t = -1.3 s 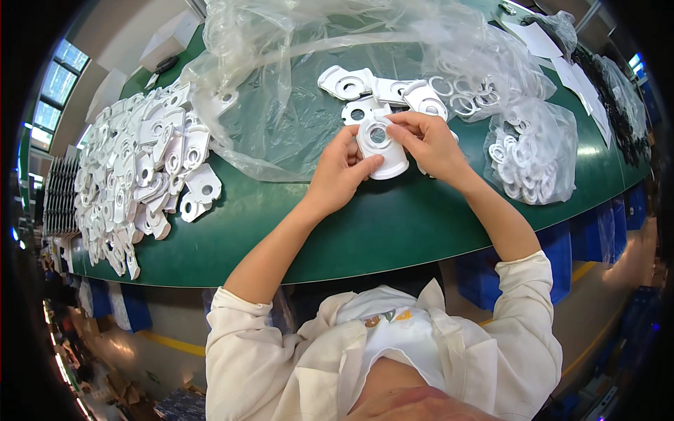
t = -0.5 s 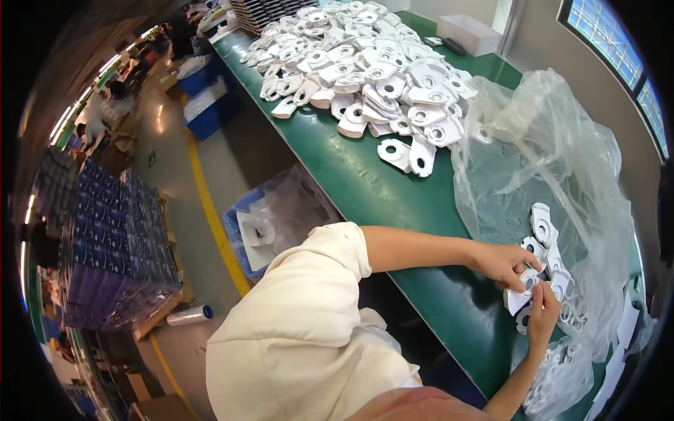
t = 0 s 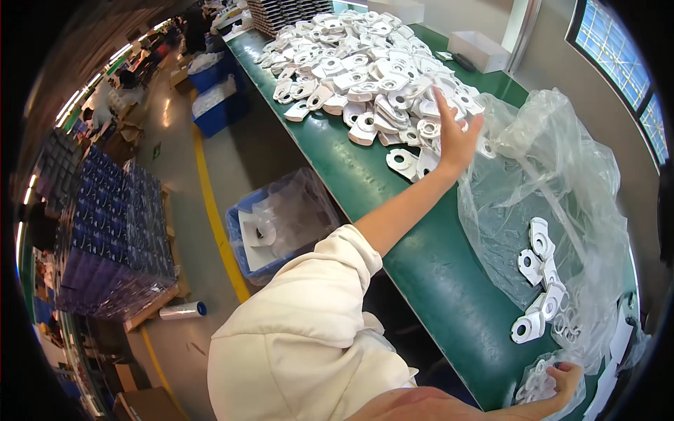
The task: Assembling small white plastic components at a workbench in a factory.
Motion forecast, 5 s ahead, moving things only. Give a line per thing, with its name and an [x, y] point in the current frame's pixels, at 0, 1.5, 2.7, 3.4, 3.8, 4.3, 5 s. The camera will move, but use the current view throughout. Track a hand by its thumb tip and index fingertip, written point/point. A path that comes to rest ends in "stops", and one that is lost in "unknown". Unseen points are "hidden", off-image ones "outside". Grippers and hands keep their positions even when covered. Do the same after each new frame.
white plastic plate with round hole: [530, 266] [514, 247] [516, 279] [518, 284] [520, 282] [519, 286] [513, 290]
left hand: [482, 119]/[446, 94] [527, 222]/[520, 245] [527, 271]/[525, 276] [524, 288]/[525, 282] [525, 289]/[528, 281] [510, 296]/[526, 280] [516, 294]/[524, 285]
right hand: [551, 372]/[560, 368] [586, 318]/[591, 312] [574, 326]/[574, 327] [538, 295]/[536, 288] [539, 300]/[537, 291] [543, 294]/[539, 292] [530, 291]/[530, 294]

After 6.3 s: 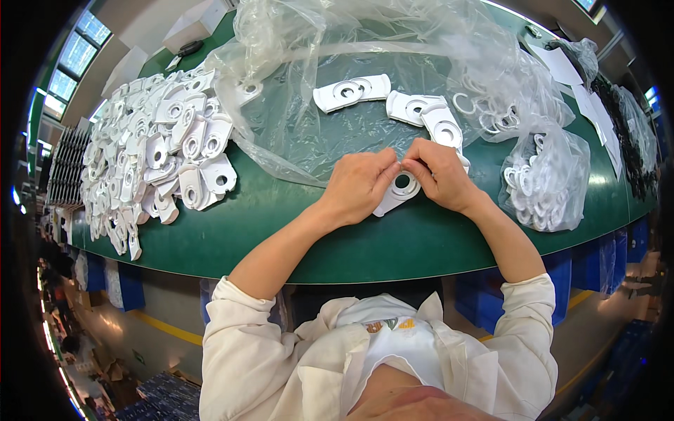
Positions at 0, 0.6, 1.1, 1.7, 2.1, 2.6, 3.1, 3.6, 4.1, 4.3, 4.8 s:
white plastic plate with round hole: [397, 189] [413, 173] [409, 171] [403, 166] [411, 180] [409, 176] [388, 153] hidden hidden hidden hidden
white plastic plate with round hole: [337, 96] [337, 96] [337, 96] [337, 96] [337, 96] [337, 96] [337, 96] [337, 96] [341, 120] [340, 123] [370, 143]
thin white plastic ring: [402, 182] [408, 163] [400, 170] [395, 159] [401, 175] [402, 170] [377, 141] hidden hidden hidden hidden
left hand: [396, 166]/[384, 168] [399, 157]/[403, 159] [393, 154]/[397, 166] [401, 163]/[394, 156] [410, 195]/[405, 162] [408, 195]/[401, 161] [381, 155]/[375, 138] [304, 95]/[290, 73] [347, 134]/[341, 129] [347, 139]/[341, 120] [364, 122]/[380, 125]
right hand: [405, 163]/[409, 164] [412, 148]/[398, 140] [408, 154]/[401, 151] [407, 151]/[406, 151] [399, 169]/[417, 160] [399, 180]/[407, 156] [443, 129]/[440, 125] [537, 142]/[540, 141] [518, 149]/[516, 139] [512, 157]/[510, 140] [505, 139]/[510, 119]

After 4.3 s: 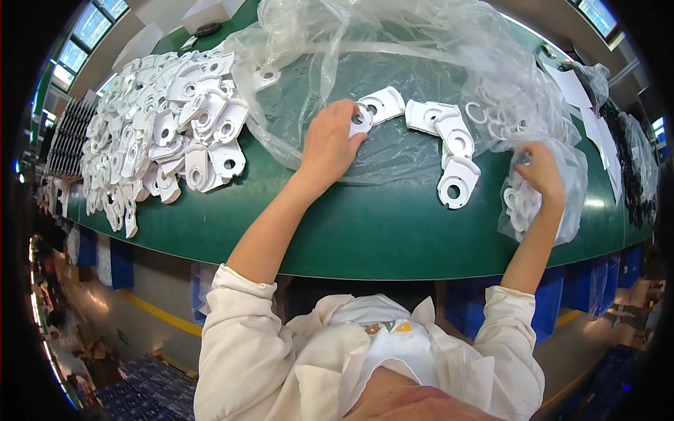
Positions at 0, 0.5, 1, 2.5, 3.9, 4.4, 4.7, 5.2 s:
white plastic plate with round hole: [356, 119] [384, 141] [404, 165] [397, 149] [410, 175] [410, 173] [404, 187] [427, 164]
small white plastic washer: hidden hidden [405, 152] [397, 138] [417, 165] [416, 164] [411, 178] [421, 152]
thin white plastic ring: hidden hidden hidden [437, 151] [418, 164] [417, 163] [411, 178] [421, 152]
left hand: [361, 136]/[357, 116] [381, 121]/[395, 125] [407, 153]/[417, 151] [401, 162]/[403, 139] [415, 177]/[422, 160] [411, 169]/[415, 159] [404, 162]/[397, 171] [413, 155]/[415, 152]
right hand: [518, 171]/[518, 154] [514, 153]/[521, 134] [432, 154]/[427, 130] [435, 143]/[428, 134] [424, 155]/[413, 144] [424, 151]/[420, 148] [418, 162]/[423, 162] [434, 140]/[423, 135]

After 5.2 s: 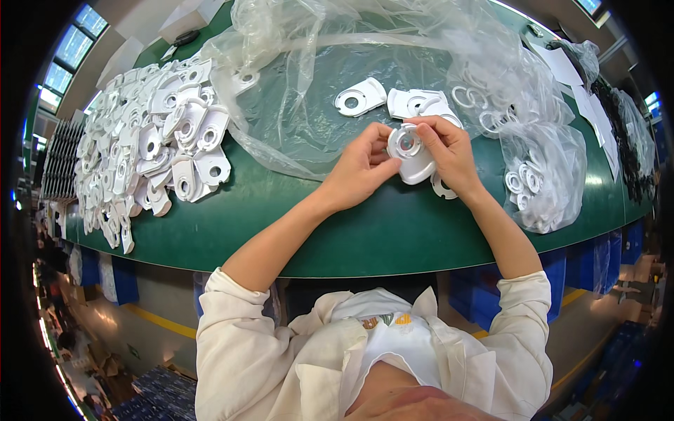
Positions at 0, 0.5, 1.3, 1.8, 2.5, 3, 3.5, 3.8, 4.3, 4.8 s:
white plastic plate with round hole: [360, 98] [360, 98] [360, 98] [360, 98] [360, 98] [363, 118] [352, 129] [372, 133] [393, 159] [383, 155]
small white plastic washer: hidden hidden hidden hidden hidden hidden hidden [514, 152] [396, 144] [384, 140]
left hand: [397, 146]/[399, 142] [389, 139]/[392, 149] [400, 157]/[398, 139] [393, 165]/[397, 146] [335, 105]/[326, 80] [352, 127]/[347, 113] [350, 110]/[352, 114] [344, 99]/[377, 119] [374, 121]/[410, 139] [386, 132]/[396, 141]
right hand: [419, 128]/[407, 124] [411, 140]/[403, 137] [415, 131]/[414, 130] [416, 145]/[415, 135] [525, 168]/[524, 143] [533, 152]/[532, 133] [527, 154]/[530, 141] [517, 161]/[519, 144] [414, 149]/[412, 128] [524, 95]/[526, 90]

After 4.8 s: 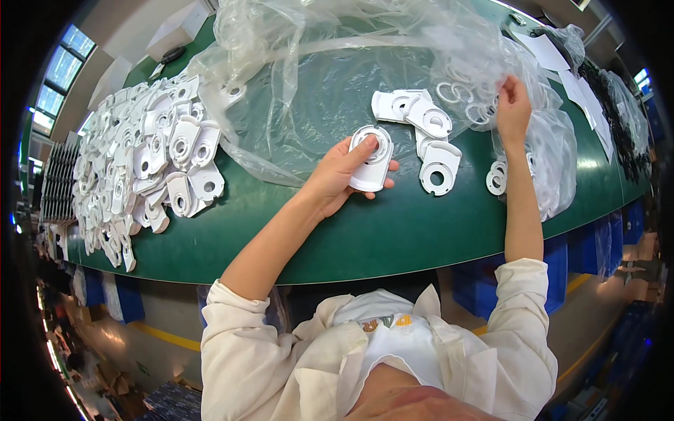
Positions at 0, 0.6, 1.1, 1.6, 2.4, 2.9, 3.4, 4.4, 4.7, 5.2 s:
white plastic plate with round hole: [370, 159] [376, 157] [381, 161] [386, 169] [385, 173] [386, 154] [394, 160] [394, 160] [388, 156] [389, 165]
small white plastic washer: [370, 143] [377, 143] [384, 148] [392, 158] [392, 163] [385, 140] [386, 161] [391, 151] [385, 145] [389, 154]
thin white plastic ring: hidden [494, 102] [398, 150] [393, 157] [392, 161] [385, 140] [386, 161] [391, 151] [385, 145] [389, 154]
left hand: [371, 136]/[382, 143] [378, 160]/[385, 142] [385, 176]/[389, 145] [388, 178]/[397, 152] [384, 161]/[385, 156] [375, 146]/[377, 151] [378, 148]/[379, 158] [387, 173]/[385, 142] [382, 172]/[381, 136] [383, 178]/[382, 138]
right hand: [508, 85]/[510, 80] [498, 84]/[497, 84] [404, 130]/[398, 128] [390, 145]/[389, 140] [393, 145]/[389, 144] [397, 138]/[389, 134] [394, 145]/[386, 142] [389, 145]/[407, 146] [390, 154]/[395, 143] [391, 162]/[399, 152]

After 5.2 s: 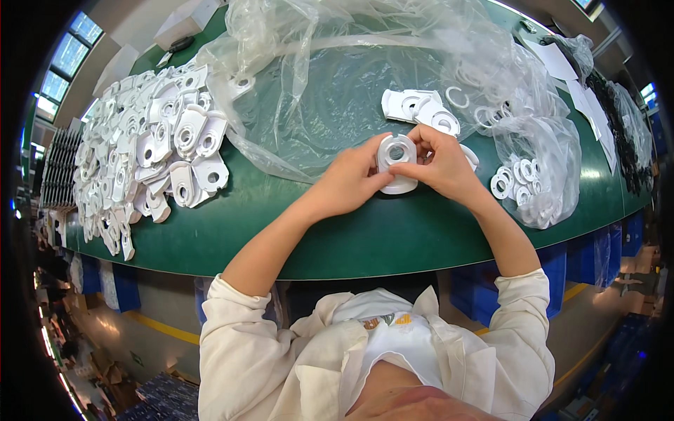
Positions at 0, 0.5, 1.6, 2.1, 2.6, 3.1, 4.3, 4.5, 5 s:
white plastic plate with round hole: [464, 163] [464, 163] [369, 138] [394, 160] [388, 159] [390, 158] [391, 159] [394, 164] [394, 166]
small white plastic washer: hidden [501, 186] [499, 186] [402, 119] [391, 146] [392, 145] [394, 147] [398, 153] [399, 155]
thin white plastic ring: hidden hidden hidden hidden hidden [499, 113] [396, 148] [399, 152] [400, 153]
left hand: [390, 177]/[391, 137] [199, 88]/[190, 89] [377, 143]/[380, 139] [394, 166]/[403, 145] [379, 141]/[395, 147] [390, 152]/[399, 146] [387, 169]/[401, 144] [391, 174]/[404, 149] [396, 166]/[406, 152]
right hand: [399, 161]/[408, 152] [476, 128]/[477, 118] [499, 181]/[495, 167] [422, 124]/[419, 118] [490, 88]/[495, 84] [500, 102]/[502, 100] [420, 153]/[418, 153] stops

